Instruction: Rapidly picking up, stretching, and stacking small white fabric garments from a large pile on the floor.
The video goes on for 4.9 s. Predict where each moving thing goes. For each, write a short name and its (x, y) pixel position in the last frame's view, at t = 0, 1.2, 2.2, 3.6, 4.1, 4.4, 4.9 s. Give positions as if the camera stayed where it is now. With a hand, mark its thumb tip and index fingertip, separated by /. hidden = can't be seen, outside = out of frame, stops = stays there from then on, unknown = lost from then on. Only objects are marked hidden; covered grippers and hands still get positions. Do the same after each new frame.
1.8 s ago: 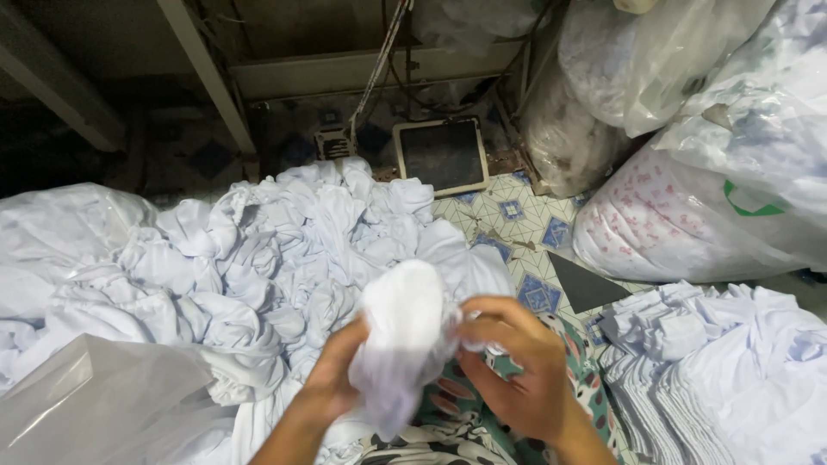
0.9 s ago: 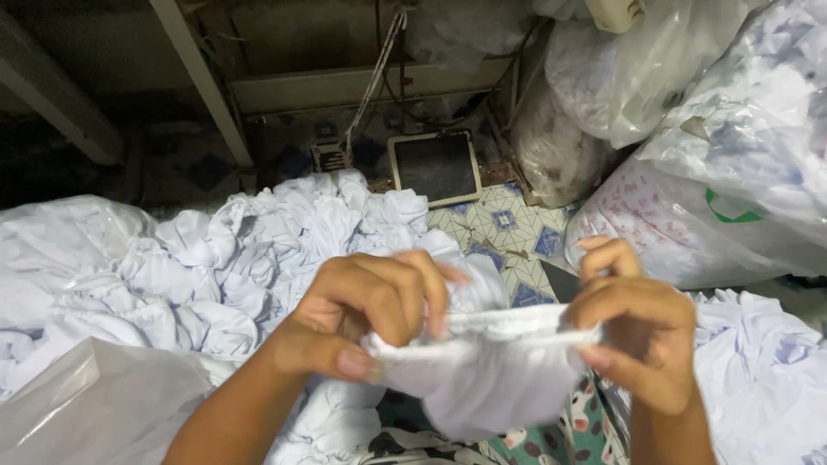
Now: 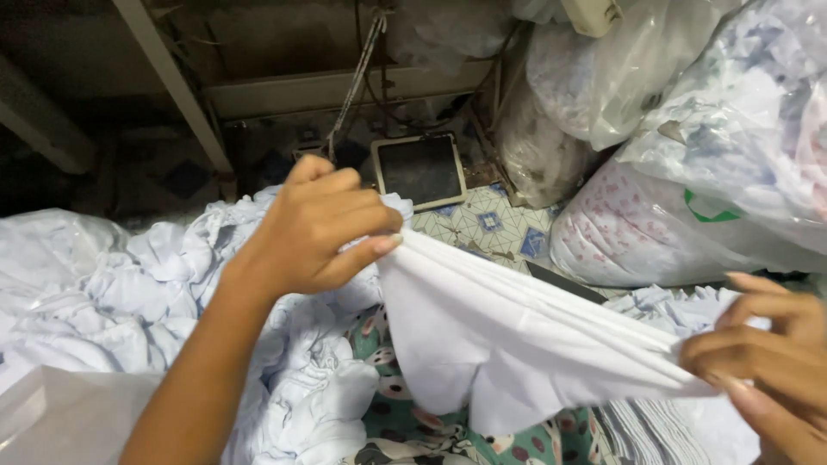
small white baby pants: (510, 346) (445, 291) hidden hidden hidden hidden hidden
small white baby pants: hidden hidden (391, 360) (540, 368) (534, 167) (460, 254) (435, 287)
small white baby pants: hidden hidden hidden hidden (368, 386) (368, 386) (360, 402)
left hand: (404, 251)/(404, 240) (387, 323)/(398, 320) (405, 368)/(434, 317) (410, 342)/(386, 326) (480, 83)/(492, 66) (413, 285)/(410, 282) (361, 389)/(329, 370)
right hand: (703, 397)/(682, 392) (494, 356)/(488, 338) (431, 367)/(438, 313) (702, 423)/(699, 404) (649, 144)/(646, 126) (515, 305)/(516, 287) (473, 348)/(470, 336)

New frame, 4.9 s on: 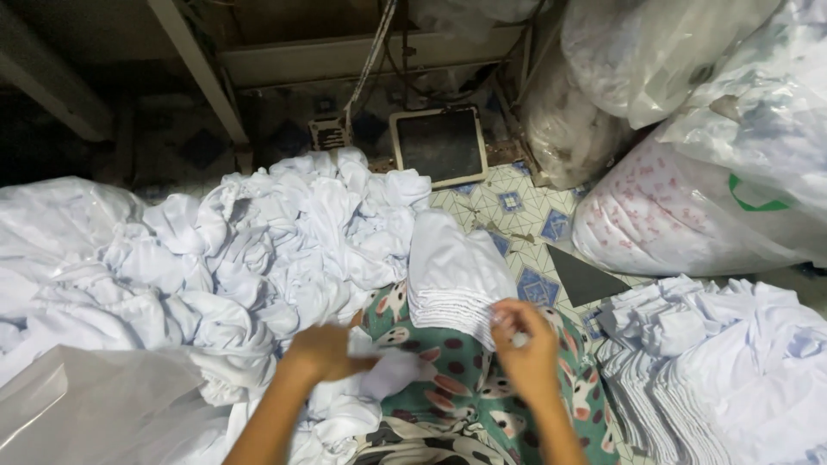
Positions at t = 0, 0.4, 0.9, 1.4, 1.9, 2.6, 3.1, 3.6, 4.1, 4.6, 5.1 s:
small white baby pants: (375, 375) (386, 330) (294, 353) (457, 401) (499, 414) (564, 381) (566, 160) (459, 260) stops
small white baby pants: hidden hidden hidden hidden hidden hidden hidden hidden (370, 365) (409, 343) (440, 387)
left hand: (375, 360)/(344, 340) (355, 303)/(369, 301) (265, 292)/(296, 259) (405, 400)/(404, 324) (428, 311)/(434, 303) (415, 248)/(394, 251) (487, 90)/(490, 81) (415, 299)/(426, 291) (347, 379)/(358, 349) (268, 294)/(278, 265) (403, 369)/(432, 319)
right hand: (492, 325)/(488, 312) (423, 353)/(420, 318) (394, 368)/(387, 343) (519, 357)/(531, 308) (635, 420)/(626, 399) (791, 404)/(790, 395) (680, 118)/(686, 105) (512, 317)/(505, 301) (412, 375)/(412, 334) (513, 356)/(509, 330) (514, 363)/(507, 357)

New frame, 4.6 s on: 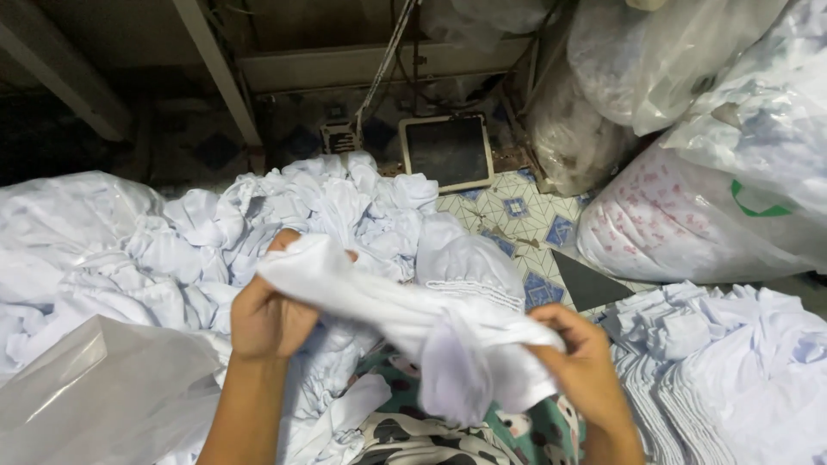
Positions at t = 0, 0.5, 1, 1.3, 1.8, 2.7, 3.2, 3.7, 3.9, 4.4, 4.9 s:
small white baby pants: (426, 329) (456, 373) (525, 354) (582, 322) (579, 125) (467, 246) (467, 246) (467, 246) (467, 246) (467, 246) hidden
small white baby pants: hidden hidden hidden hidden hidden (340, 337) (382, 299) (437, 325) (426, 382) (437, 371) (581, 327)
left hand: (291, 278)/(302, 250) (421, 354)/(449, 308) (508, 345)/(494, 328) (466, 269)/(448, 257) (513, 56)/(533, 42) (349, 312)/(327, 289) (384, 286)/(380, 245) (334, 367)/(320, 364) (396, 362)/(391, 344) (423, 338)/(427, 331) (426, 282)/(414, 254)
right hand: (525, 350)/(521, 324) (528, 355)/(521, 347) (572, 361)/(570, 353) (763, 396)/(758, 377) (684, 116)/(683, 97) (537, 310)/(530, 282) (424, 351)/(420, 303) (521, 346)/(515, 332) (493, 375)/(487, 360) (501, 362)/(511, 353) (762, 357)/(753, 316)

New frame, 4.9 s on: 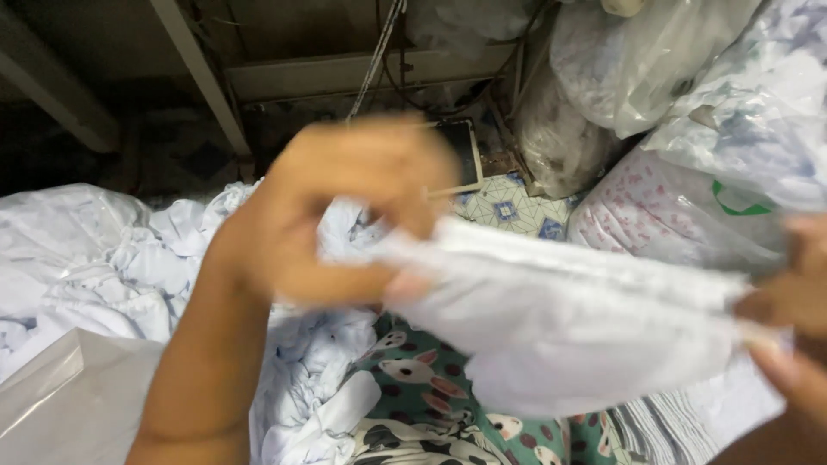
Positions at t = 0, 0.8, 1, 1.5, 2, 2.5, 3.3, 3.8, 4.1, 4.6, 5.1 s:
small white baby pants: (569, 323) (464, 243) (455, 247) (457, 249) (457, 249) (457, 249) (457, 249) (457, 249) (457, 249) hidden hidden
small white baby pants: hidden hidden hidden (357, 234) (417, 323) (450, 378) (500, 332) (536, 168) (493, 171) (459, 235) (459, 235)
small white baby pants: hidden hidden hidden hidden hidden hidden hidden hidden hidden (381, 267) (364, 286)
left hand: (416, 277)/(404, 251) (430, 269)/(429, 259) (415, 276)/(416, 265) (328, 244)/(321, 211) (355, 313)/(397, 299) (389, 325)/(417, 296) (403, 296)/(389, 278) (498, 65)/(504, 51) (454, 199)/(448, 196) (388, 277)/(377, 253) (375, 276)/(382, 271)
right hand: (745, 352)/(735, 313) (515, 288)/(513, 278) (510, 298)/(501, 284) (505, 277)/(486, 264) (481, 279)/(464, 247) (551, 411)/(509, 409) (636, 362)/(636, 335) (658, 129)/(656, 100) (552, 225)/(554, 205) (519, 298)/(508, 264) (484, 295)/(470, 265)

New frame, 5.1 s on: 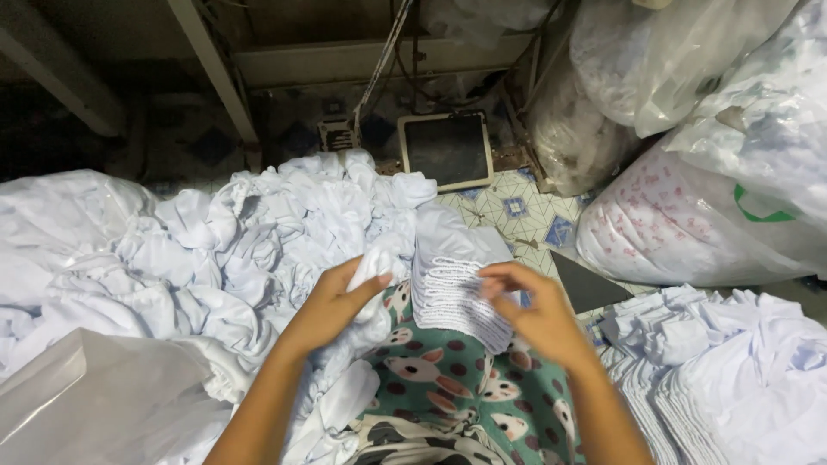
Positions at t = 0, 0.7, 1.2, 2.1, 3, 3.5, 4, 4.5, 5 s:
small white baby pants: (368, 294) (458, 336) (493, 398) (523, 180) (461, 244) stops
small white baby pants: hidden hidden hidden hidden (370, 328) (374, 329) (429, 329) (452, 371) (531, 345)
left hand: (380, 285)/(387, 278) (407, 390)/(414, 301) (425, 404)/(417, 377) (466, 197)/(466, 188) (368, 336)/(366, 318) (334, 309)/(342, 304) (274, 378)/(307, 350) (419, 358)/(398, 352) (388, 312)/(354, 301)
right hand: (490, 305)/(476, 274) (492, 338)/(485, 298) (571, 420)/(583, 400) (593, 218)/(590, 209) (517, 277)/(509, 267) (406, 342)/(398, 291) (513, 280)/(516, 231) (495, 393)/(493, 369) (706, 376)/(708, 370)

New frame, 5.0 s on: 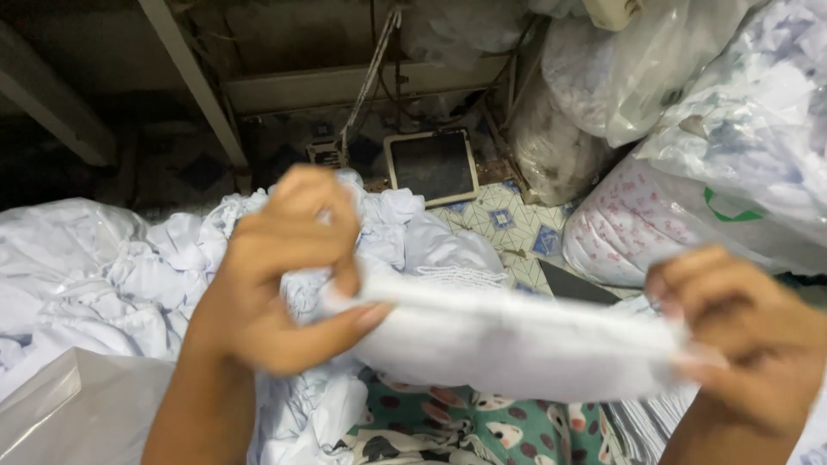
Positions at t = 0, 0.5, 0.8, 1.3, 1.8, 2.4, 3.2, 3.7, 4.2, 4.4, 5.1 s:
small white baby pants: (510, 342) (517, 135) (454, 236) hidden hidden hidden hidden hidden hidden hidden hidden
stack of white baby pants: (455, 266) (455, 266) (455, 266) (462, 280) (456, 273) (470, 245) (757, 365) (472, 383) (712, 281) (761, 294) (705, 350)
small white baby pants: hidden hidden hidden hidden hidden hidden hidden hidden (322, 408) (331, 396) (337, 387)
left hand: (373, 317)/(339, 308) (472, 112)/(486, 87) (424, 261)/(421, 255) (443, 311)/(438, 260) (459, 333)/(442, 269) (439, 263)/(451, 248) (442, 398)/(454, 383) (433, 359)/(478, 311) (385, 343)/(373, 298) (364, 389)/(345, 362) (338, 407)/(326, 393)
right hand: (675, 363)/(677, 358) (608, 138)/(614, 137) (510, 275)/(502, 265) (485, 316)/(486, 266) (466, 327)/(460, 274) (498, 282)/(491, 247) (494, 418)/(499, 398) (566, 433)/(534, 398) outside (822, 405)/outside (760, 384)/(774, 368)

